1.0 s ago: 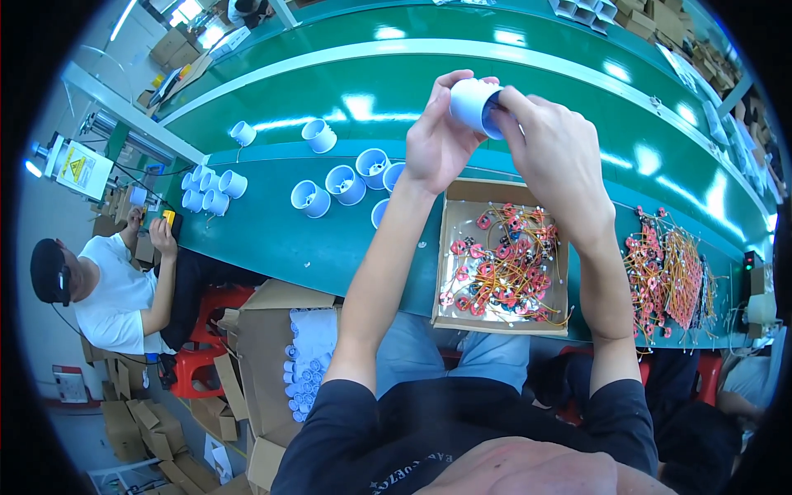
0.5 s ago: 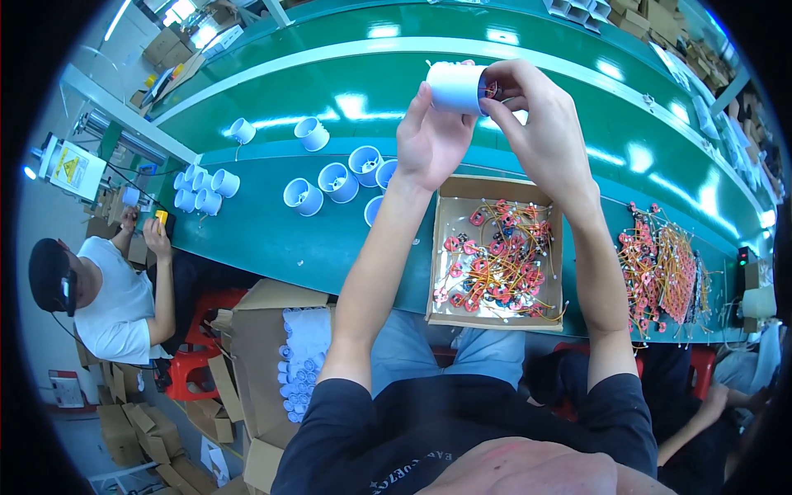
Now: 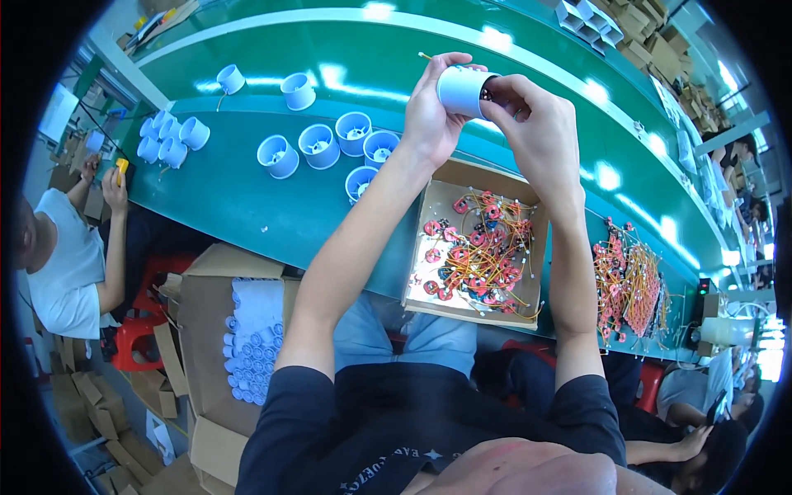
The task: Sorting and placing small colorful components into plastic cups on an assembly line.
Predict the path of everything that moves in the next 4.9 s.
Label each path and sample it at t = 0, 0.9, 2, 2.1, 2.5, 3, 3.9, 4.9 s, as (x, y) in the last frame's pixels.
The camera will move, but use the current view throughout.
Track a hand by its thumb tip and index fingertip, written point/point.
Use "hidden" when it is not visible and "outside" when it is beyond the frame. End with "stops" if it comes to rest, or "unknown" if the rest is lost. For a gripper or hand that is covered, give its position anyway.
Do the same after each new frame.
pale blue plastic cup: (467, 92) (463, 99) (472, 106) (475, 107) (504, 79) (498, 81) (235, 169) (203, 163)
pale blue plastic cup: (277, 156) (277, 156) (277, 156) (277, 156) (277, 156) (277, 156) (277, 156) (318, 177)
red component with wires: (488, 94) (473, 103) (481, 103) (489, 104) hidden hidden hidden hidden
left hand: (432, 57)/(468, 55) (434, 62)/(477, 74) (438, 75)/(478, 68) (441, 62)/(490, 70) (504, 79)/(487, 58) (513, 97)/(487, 59) (212, 153)/(212, 147) (342, 190)/(303, 159)
right hand: (483, 105)/(493, 92) (462, 117)/(484, 106) (480, 115)/(510, 73) (484, 116)/(501, 71) (502, 97)/(506, 66) (506, 95)/(505, 62) (480, 185)/(473, 160) (446, 226)/(448, 212)

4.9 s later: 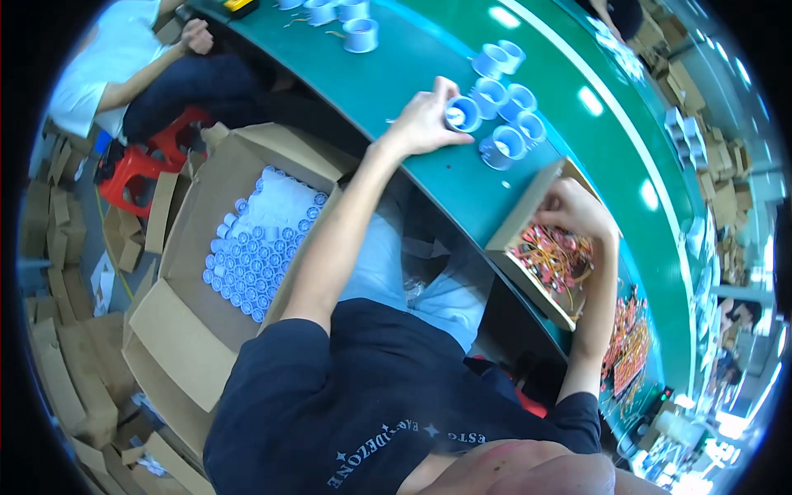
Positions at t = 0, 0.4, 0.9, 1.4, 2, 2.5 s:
pale blue plastic cup: (462, 114) (488, 111) (467, 101) (453, 97) (574, 107) (644, 103)
red component with wires: hidden (616, 210) (623, 140) (522, 154) (651, 199) hidden
left hand: (473, 138)/(456, 92) (488, 133)/(479, 96) (477, 123)/(457, 85) (457, 120)/(445, 79) (569, 125)/(596, 89) (632, 85)/(645, 87)
right hand: (537, 218)/(542, 209) (615, 200)/(625, 202) (629, 148)/(620, 134) (515, 160)/(517, 145) (669, 185)/(661, 177) (672, 185)/(677, 173)

